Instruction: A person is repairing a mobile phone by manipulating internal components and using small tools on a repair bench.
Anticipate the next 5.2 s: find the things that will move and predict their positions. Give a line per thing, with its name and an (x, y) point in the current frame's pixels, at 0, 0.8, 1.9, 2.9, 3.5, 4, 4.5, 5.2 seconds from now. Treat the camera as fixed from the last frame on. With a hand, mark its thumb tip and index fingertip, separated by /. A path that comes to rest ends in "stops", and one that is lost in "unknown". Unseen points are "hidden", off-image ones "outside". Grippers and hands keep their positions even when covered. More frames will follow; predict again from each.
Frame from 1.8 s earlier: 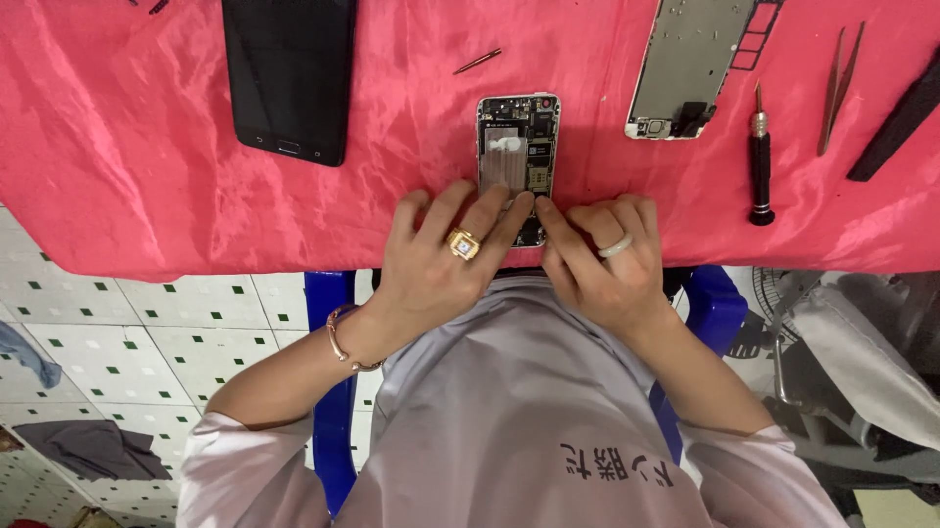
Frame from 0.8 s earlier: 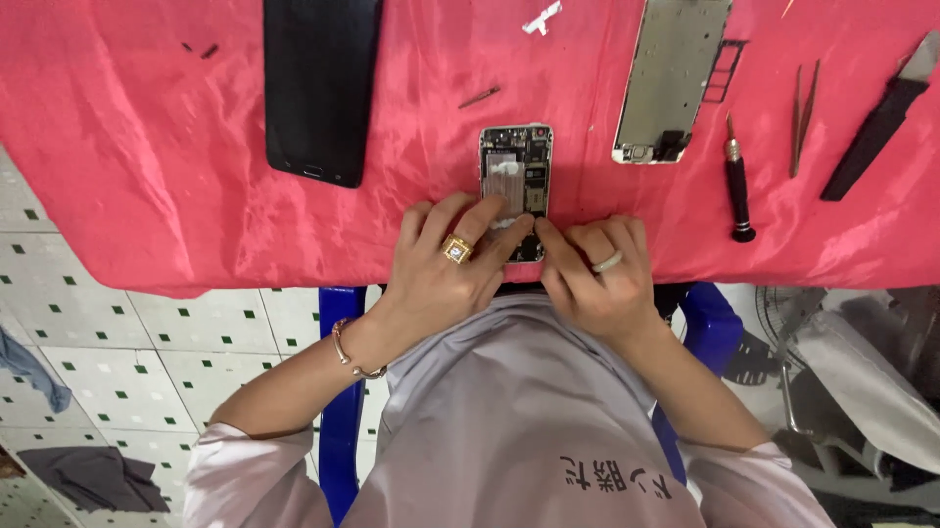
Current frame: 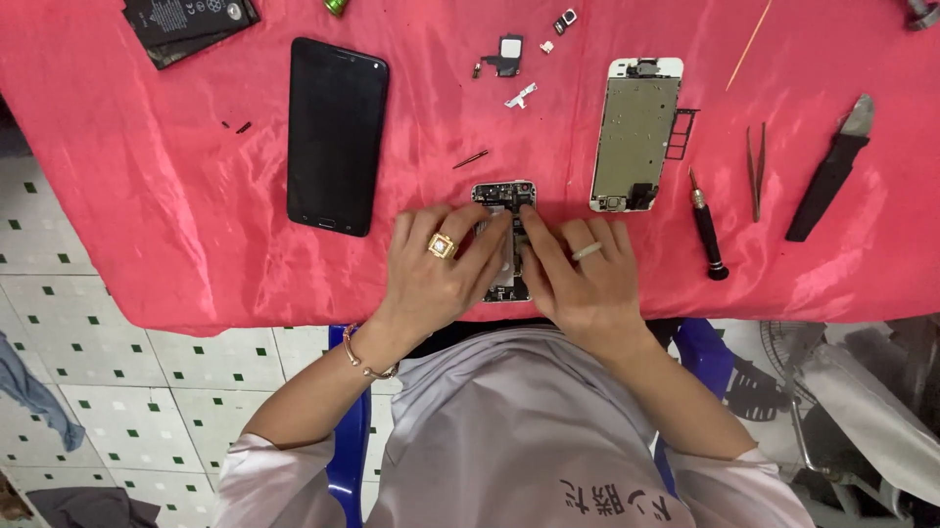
opened phone body with exposed circuit board: (505, 241) (505, 241) (505, 241) (505, 241) (505, 241) (505, 241) (502, 236) (532, 273)
left hand: (496, 237)/(507, 218) (503, 221)/(513, 207) (505, 211)/(515, 200) (505, 218)/(518, 204) (503, 219)/(516, 203) (503, 227)/(516, 207) (471, 223)/(472, 197) (526, 300)/(493, 225)
right hand: (534, 241)/(524, 214) (530, 230)/(524, 205) (527, 231)/(532, 207) (529, 225)/(533, 205) (527, 225)/(532, 206) (528, 232)/(529, 208) (524, 235)/(529, 208) (538, 275)/(557, 234)

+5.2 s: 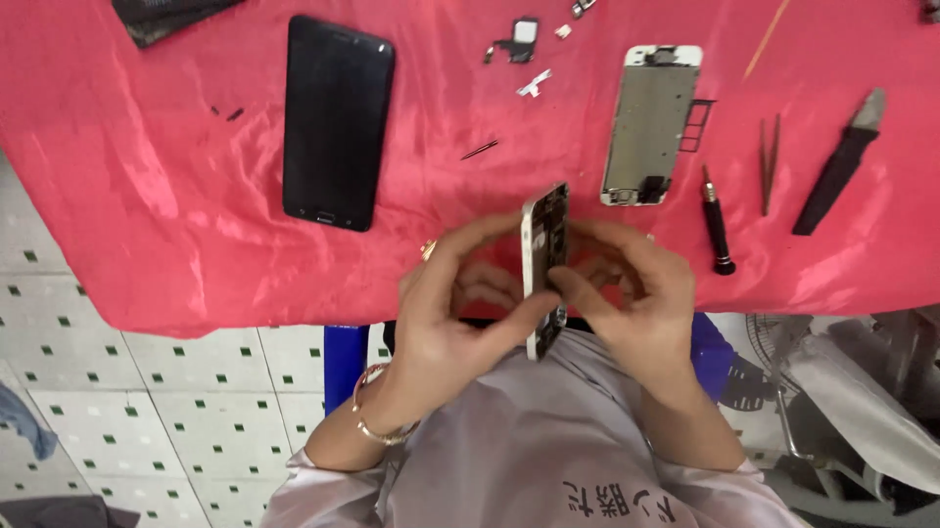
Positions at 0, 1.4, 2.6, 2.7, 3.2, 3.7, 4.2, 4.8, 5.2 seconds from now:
opened phone body with exposed circuit board: (545, 270) (526, 240) (528, 236) (529, 240) (540, 247) (548, 249) (549, 262) (554, 274) (553, 287)
left hand: (549, 299)/(514, 220) (523, 237)/(523, 240) (523, 233)/(519, 230) (530, 238)/(503, 234) (544, 239)/(515, 235) (531, 256)/(539, 248) (535, 256)/(528, 247) (533, 261)/(516, 239) (533, 281)/(548, 275)
right hand: (554, 272)/(573, 229) (578, 266)/(576, 242) (550, 253)/(571, 226) (550, 256)/(574, 227) (562, 260)/(609, 211) (561, 270)/(588, 208) (562, 284)/(599, 209) (564, 293)/(613, 226) (570, 313)/(616, 261)

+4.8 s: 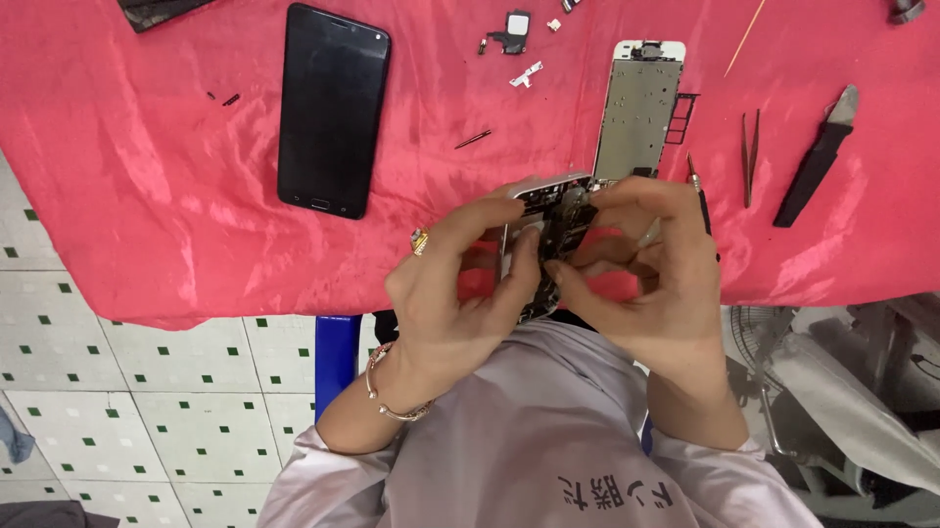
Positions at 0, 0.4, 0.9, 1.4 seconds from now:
opened phone body with exposed circuit board: (546, 246) (546, 260) (546, 271) (544, 261)
left hand: (526, 232)/(510, 207) (526, 250)/(541, 242) (551, 265)/(554, 248) (541, 248)/(553, 233)
right hand: (556, 266)/(603, 198) (562, 286)/(606, 233) (576, 305)/(607, 257) (578, 271)/(618, 217)

